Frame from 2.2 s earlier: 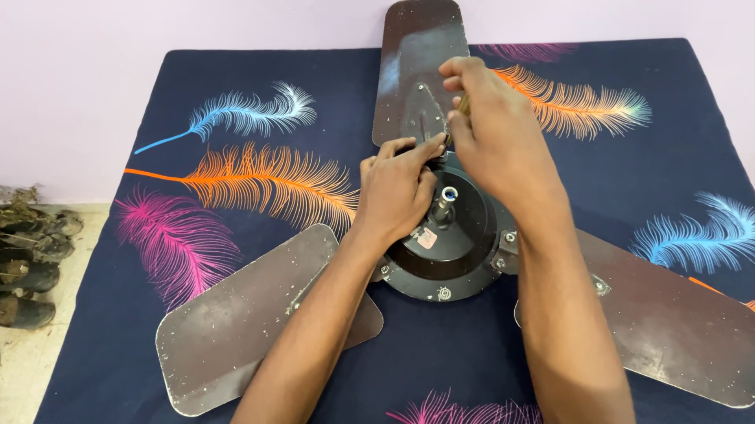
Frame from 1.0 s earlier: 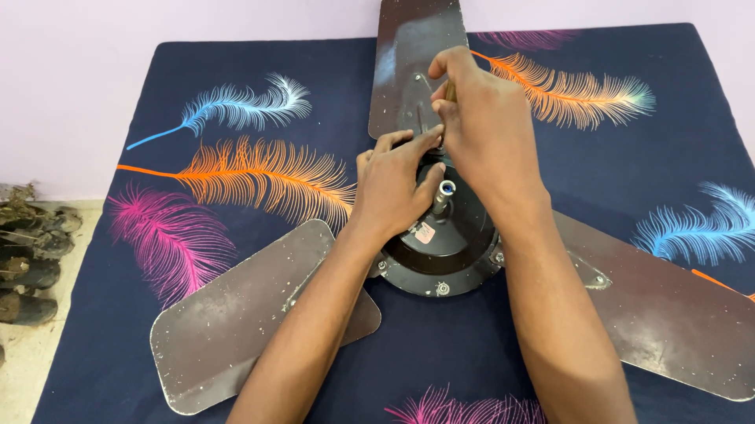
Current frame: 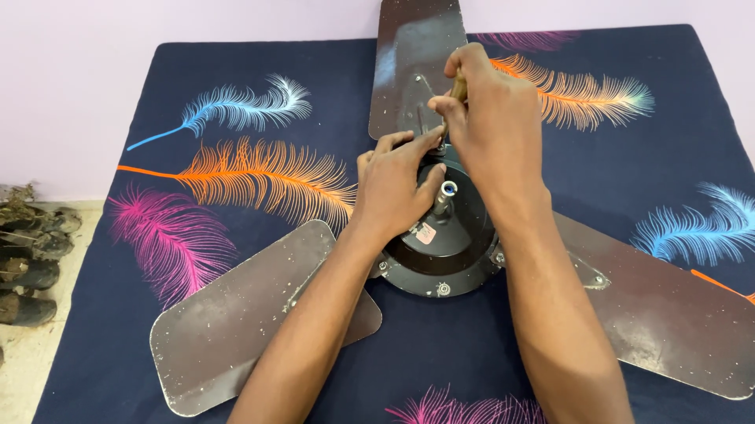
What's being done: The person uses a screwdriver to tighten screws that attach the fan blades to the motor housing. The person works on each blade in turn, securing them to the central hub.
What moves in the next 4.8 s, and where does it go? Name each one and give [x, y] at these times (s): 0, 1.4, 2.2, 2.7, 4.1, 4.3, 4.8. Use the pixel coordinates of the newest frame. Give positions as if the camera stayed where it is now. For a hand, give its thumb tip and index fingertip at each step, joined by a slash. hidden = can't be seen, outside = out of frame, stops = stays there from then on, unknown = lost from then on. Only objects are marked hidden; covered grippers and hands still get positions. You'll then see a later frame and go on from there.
right hand: [430, 97]/[454, 72] [434, 98]/[425, 66] [420, 99]/[439, 72] [441, 106]/[438, 72] [445, 95]/[465, 66] [442, 104]/[452, 66] [439, 104]/[433, 57]

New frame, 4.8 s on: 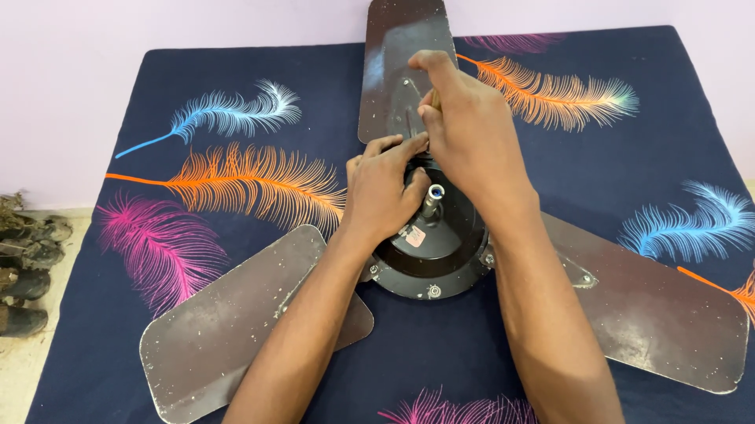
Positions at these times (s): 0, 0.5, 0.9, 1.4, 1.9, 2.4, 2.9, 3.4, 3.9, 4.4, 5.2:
screwdriver with yellow-brown handle: [434, 104] [439, 101] [444, 102] [422, 107] [416, 107] [415, 107] [408, 114] stops
left hand: [421, 175]/[424, 137] [422, 175]/[424, 133] [407, 164]/[407, 126] [389, 160]/[396, 141] stops
right hand: [426, 107]/[419, 60] [423, 104]/[434, 69] [421, 101]/[438, 57] [401, 108]/[420, 79] [401, 109]/[405, 73] [398, 110]/[413, 80] [402, 121]/[397, 90] [401, 121]/[400, 94] [403, 120]/[398, 89] [399, 119]/[398, 89] [393, 117]/[401, 93]

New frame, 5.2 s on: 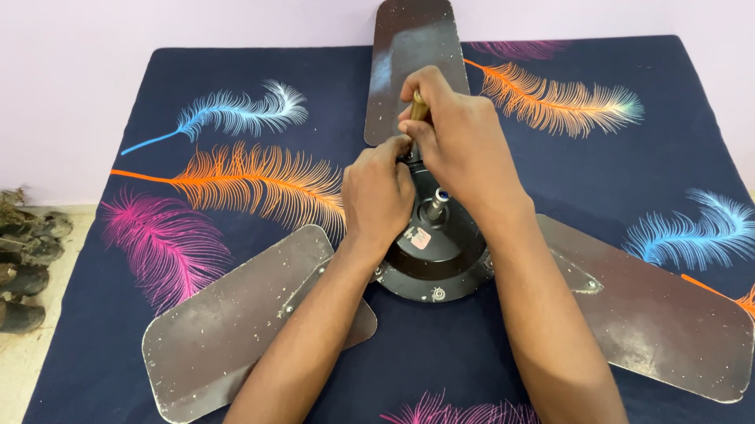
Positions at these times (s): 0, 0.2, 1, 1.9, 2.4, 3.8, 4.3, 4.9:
right hand: [403, 118]/[412, 94] [402, 118]/[419, 63] [413, 117]/[408, 83] [412, 111]/[416, 81] [411, 111]/[417, 85] [421, 113]/[410, 79] [421, 114]/[409, 77] [419, 117]/[405, 86]

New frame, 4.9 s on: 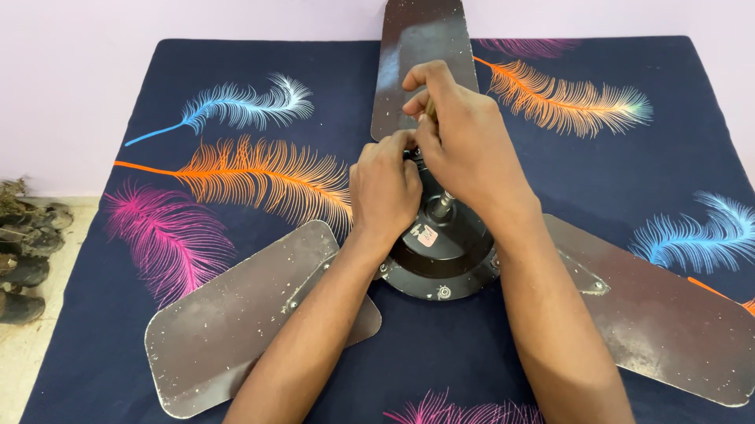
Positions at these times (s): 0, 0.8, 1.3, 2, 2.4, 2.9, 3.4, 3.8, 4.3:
right hand: [428, 114]/[415, 82] [417, 104]/[417, 74] [420, 109]/[411, 75] [415, 105]/[415, 69] [415, 104]/[417, 65] [417, 102]/[422, 75] [425, 114]/[412, 66] [421, 110]/[421, 80] [421, 108]/[436, 80]

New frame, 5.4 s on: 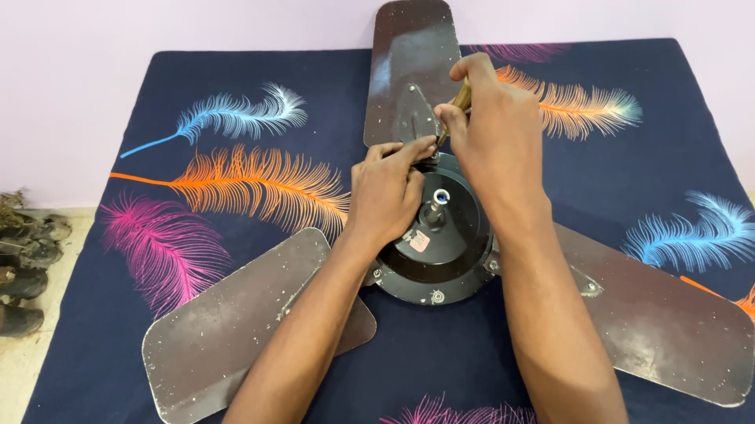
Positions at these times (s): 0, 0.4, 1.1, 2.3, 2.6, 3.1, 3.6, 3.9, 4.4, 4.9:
screwdriver with yellow-brown handle: [457, 108] [447, 108] [447, 106] [526, 129] [565, 196] [566, 208] [568, 207] [567, 202] [554, 209] [544, 207]
left hand: [415, 172]/[429, 135] [415, 172]/[430, 138] [417, 174]/[429, 139] [412, 163]/[447, 117] [485, 253]/[503, 227] [511, 293]/[505, 250] [502, 285]/[505, 246] [498, 278]/[502, 244] stops
right hand: [438, 105]/[459, 78] [434, 104]/[436, 66] [435, 107]/[441, 57] [506, 126]/[521, 70] [548, 184]/[567, 141] [552, 198]/[571, 163] [547, 198]/[566, 162] [549, 187]/[574, 170] [542, 198]/[552, 185] [527, 206]/[547, 170]

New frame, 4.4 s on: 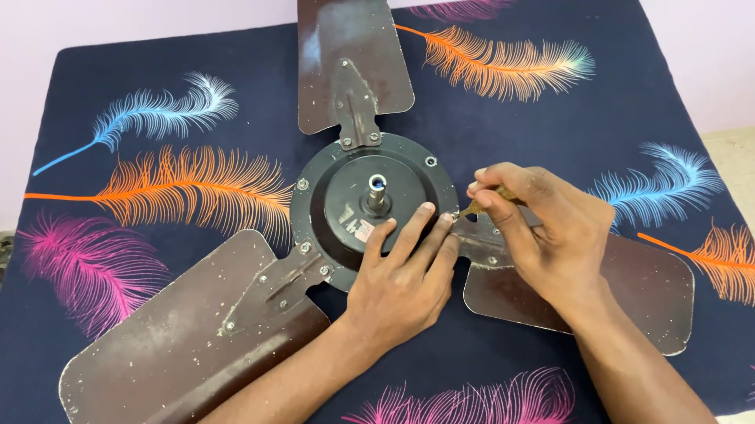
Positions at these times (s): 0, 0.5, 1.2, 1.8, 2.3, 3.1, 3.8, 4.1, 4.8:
screwdriver with yellow-brown handle: [492, 198] [483, 196] [483, 205] [490, 198] [494, 195] [490, 192] [483, 201] [481, 202] [475, 201]
left hand: [446, 266]/[450, 236] [449, 265]/[453, 235] [466, 238]/[459, 186] [475, 214]/[477, 186] [473, 214]/[489, 189] [476, 211]/[482, 185] [478, 216]/[485, 196] [484, 216]/[483, 200] [473, 213]/[482, 195]
right hand: [479, 187]/[488, 173] [466, 196]/[481, 157] [479, 193]/[483, 162] [473, 195]/[487, 151] [472, 196]/[495, 152] [471, 190]/[491, 149] [483, 188]/[486, 177] [482, 188]/[479, 175] [474, 183]/[481, 172]

